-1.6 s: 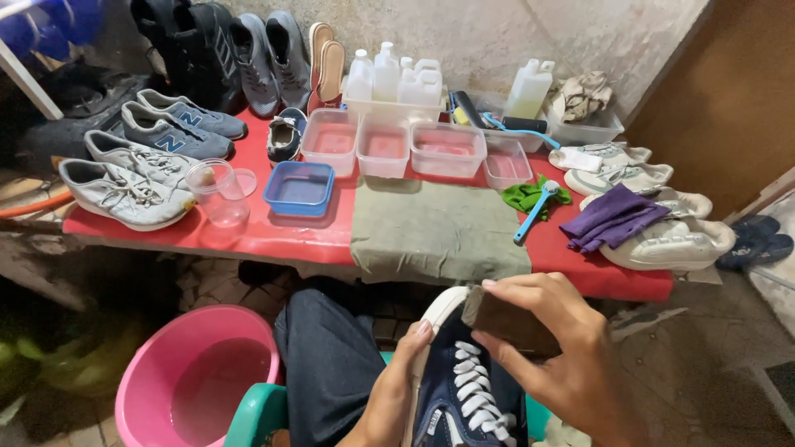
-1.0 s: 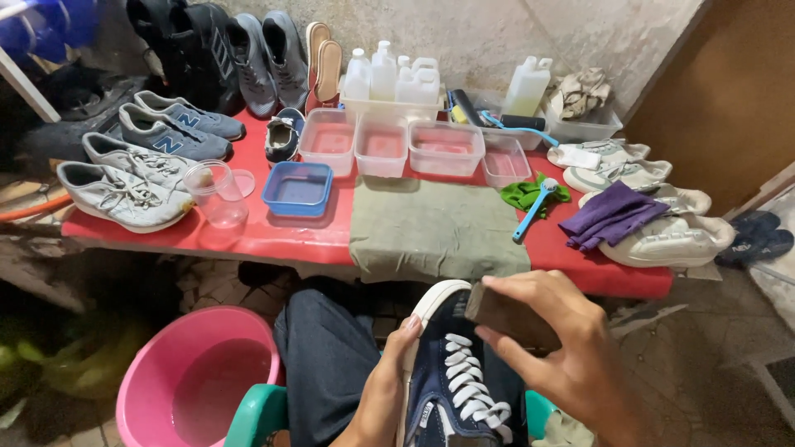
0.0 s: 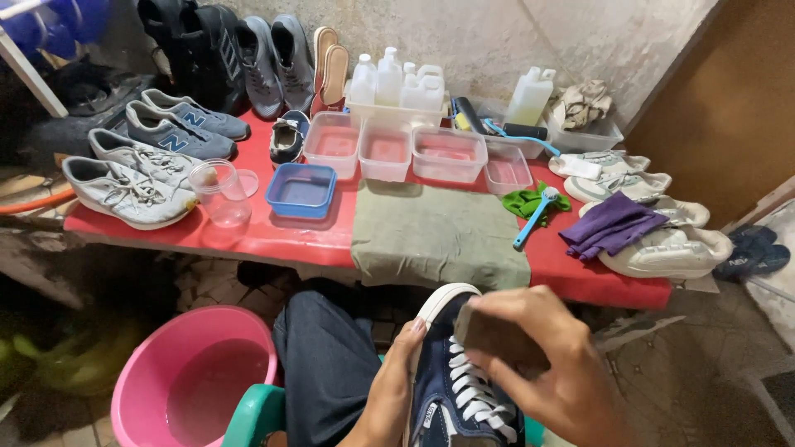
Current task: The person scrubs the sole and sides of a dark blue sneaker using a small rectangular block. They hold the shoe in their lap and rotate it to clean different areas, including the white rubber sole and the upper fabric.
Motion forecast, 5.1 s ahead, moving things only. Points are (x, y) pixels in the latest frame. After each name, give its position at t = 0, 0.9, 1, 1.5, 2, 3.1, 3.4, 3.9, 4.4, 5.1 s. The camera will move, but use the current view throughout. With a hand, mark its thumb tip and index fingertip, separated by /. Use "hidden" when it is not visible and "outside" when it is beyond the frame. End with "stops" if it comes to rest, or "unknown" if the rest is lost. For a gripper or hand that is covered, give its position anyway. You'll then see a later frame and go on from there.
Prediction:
dark blue sneaker with white laces: (460, 387) (449, 380) (446, 379) (458, 387) (452, 380) (444, 373) (445, 374) (445, 386) (444, 391) (432, 366)
rectangular block scrub brush: (499, 338) (535, 325) (532, 344) (521, 328) (526, 314) (522, 310) (525, 301) (493, 353) (489, 355) (468, 405)
left hand: (421, 323)/(441, 311) (413, 323)/(442, 316) (409, 324)/(442, 311) (424, 337)/(455, 322) (415, 327)/(447, 312) (404, 322)/(432, 306) (407, 324)/(438, 304) (423, 328)/(446, 320) (426, 320)/(446, 320) (425, 316)/(444, 327)
right hand: (472, 355)/(473, 307) (504, 338)/(517, 292) (500, 360)/(506, 313) (490, 345)/(500, 297) (503, 333)/(501, 285) (498, 325)/(501, 280) (503, 314)/(506, 272) (466, 376)/(464, 319) (463, 371)/(461, 325) (456, 444)/(428, 384)

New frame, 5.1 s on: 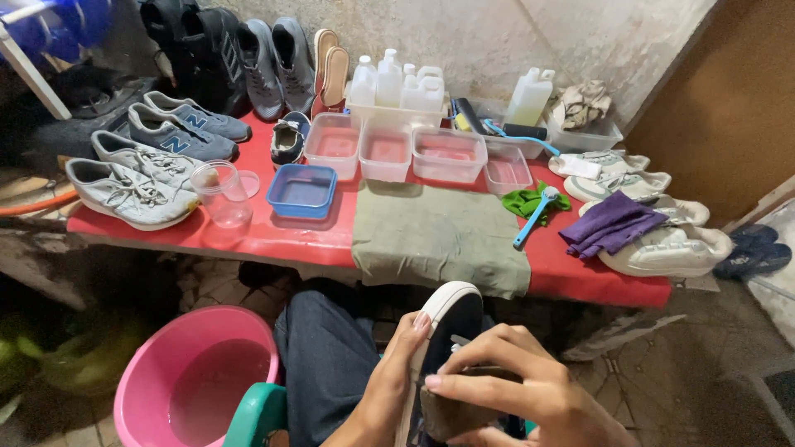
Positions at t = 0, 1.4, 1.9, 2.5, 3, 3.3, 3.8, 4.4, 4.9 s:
dark blue sneaker with white laces: (432, 366) (434, 370) (426, 366) (425, 365) (422, 364) (412, 356) (425, 366) stops
rectangular block scrub brush: (467, 404) (509, 363) (496, 362) (497, 372) (518, 333) (517, 343) (523, 326) (510, 340) (495, 383)
left hand: (425, 317)/(444, 328) (407, 298)/(438, 290) (401, 297)/(426, 304) (392, 299)/(403, 265) (391, 295)/(404, 266) (381, 287)/(394, 263) (405, 297)/(423, 274) (409, 302)/(428, 278) (405, 300)/(424, 274)
right hand: (455, 442)/(427, 383) (493, 393)/(483, 334) (477, 387)/(464, 334) (478, 400)/(464, 348) (491, 353)/(498, 302) (490, 367)/(491, 316) (494, 343)/(503, 292) (492, 349)/(483, 315) (476, 411)/(456, 359)

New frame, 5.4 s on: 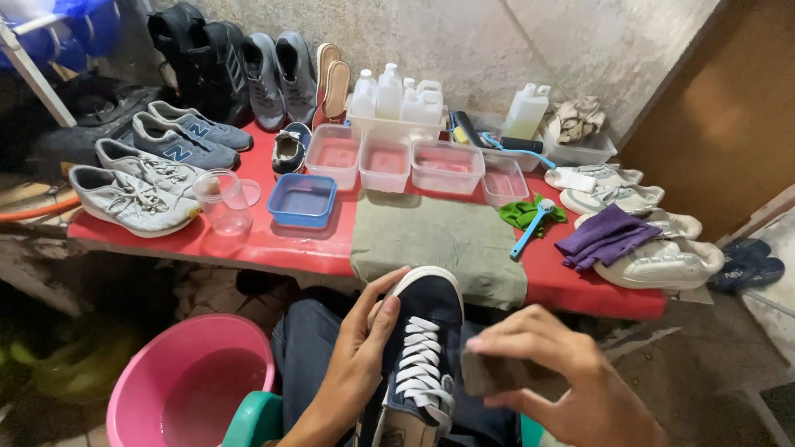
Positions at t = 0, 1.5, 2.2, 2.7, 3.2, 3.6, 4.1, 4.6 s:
dark blue sneaker with white laces: (420, 368) (416, 366) (420, 368) (418, 367) (414, 366) (412, 363) (405, 360) (401, 353)
rectangular block scrub brush: (503, 374) (499, 374) (523, 311) (518, 323) (515, 375) (518, 332) (504, 359) (497, 385)
left hand: (396, 300)/(412, 273) (400, 299)/(419, 284) (409, 303)/(426, 289) (408, 303)/(425, 287) (398, 298)/(416, 279) (396, 298)/(414, 279) (384, 293)/(404, 271) (363, 285)/(376, 263)
right hand: (481, 404)/(472, 347) (478, 403)/(464, 347) (503, 327)/(502, 284) (492, 344)/(495, 295) (498, 384)/(491, 353) (503, 343)/(497, 304) (476, 374)/(468, 334) (475, 411)/(455, 354)

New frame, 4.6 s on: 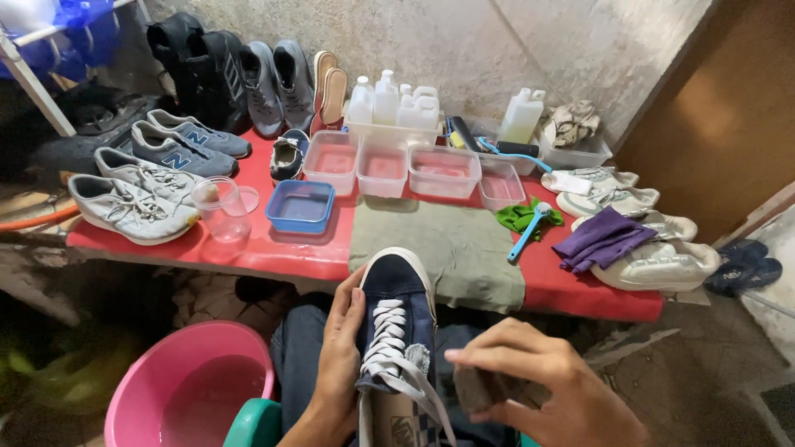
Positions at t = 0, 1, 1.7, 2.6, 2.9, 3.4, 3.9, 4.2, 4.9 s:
dark blue sneaker with white laces: (397, 358) (394, 366) (393, 358) (402, 363) (403, 362) (418, 371) stops
rectangular block scrub brush: (491, 387) (480, 375) (465, 409) (474, 422) (476, 422) (481, 379) (489, 353) (493, 372) (486, 355)
left hand: (358, 291)/(371, 268) (337, 316)/(341, 273) (341, 304)/(345, 267) (356, 311)/(364, 273) (358, 307)/(365, 272) (387, 311)/(401, 277) (402, 317)/(418, 283) (397, 316)/(413, 281) (393, 310)/(407, 279)
right hand: (470, 414)/(450, 357) (457, 404)/(451, 338) (464, 441)/(433, 370) (473, 442)/(436, 394) outside/(439, 389) (459, 413)/(440, 344) (463, 374)/(457, 316) (471, 400)/(454, 337) (465, 382)/(450, 322)

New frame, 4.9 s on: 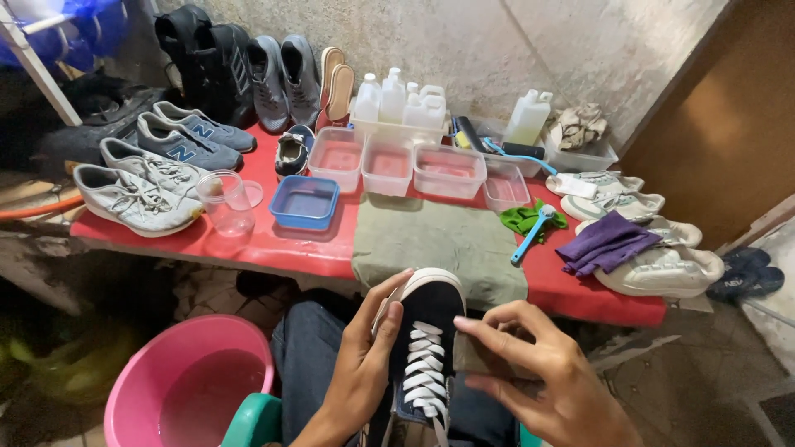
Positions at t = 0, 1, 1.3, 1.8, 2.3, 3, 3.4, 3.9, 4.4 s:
dark blue sneaker with white laces: (426, 368) (441, 382) (444, 383) (454, 390) (459, 390) (461, 389) (459, 386) (458, 388) (448, 384)
rectangular block scrub brush: (492, 354) (518, 304) (524, 299) (559, 325) (563, 347) (570, 348) (561, 337) (554, 319) (521, 327)
left hand: (399, 306)/(413, 276) (427, 329)/(442, 295) (432, 335)/(448, 294) (433, 350)/(450, 305) (432, 365)/(450, 320) (430, 369)/(449, 323) (435, 363)/(448, 315) (450, 369)/(438, 312) (432, 339)/(437, 309)
right hand: (471, 380)/(457, 320) (498, 317)/(499, 270) (506, 313)/(507, 267) (528, 340)/(545, 284) (529, 369)/(556, 308) (537, 370)/(563, 310) (533, 347)/(552, 302) (539, 335)/(549, 292) (506, 332)/(509, 297)

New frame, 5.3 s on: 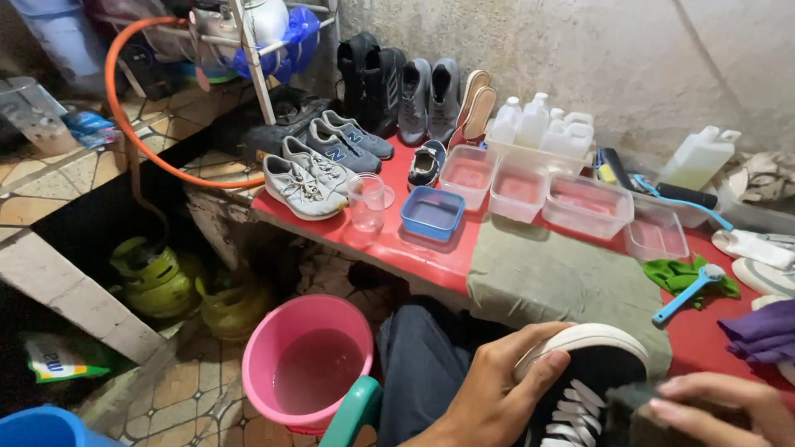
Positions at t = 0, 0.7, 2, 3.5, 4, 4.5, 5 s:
dark blue sneaker with white laces: (584, 400) (542, 403) (525, 389) (505, 373) (511, 374) (500, 370) (492, 365)
rectangular block scrub brush: (665, 420) (666, 406) outside hidden outside (613, 436) outside
left hand: (563, 356)/(577, 333) (534, 326)/(554, 302) (523, 323)/(543, 309) (478, 299)/(489, 278) (483, 302)/(496, 283) (471, 295)/(483, 279) (459, 287)/(468, 270)
right hand: (645, 442)/(650, 397) (662, 407)/(652, 377) outside/(632, 417) outside outside/(593, 440) (622, 446)/(590, 407) outside/(561, 443)

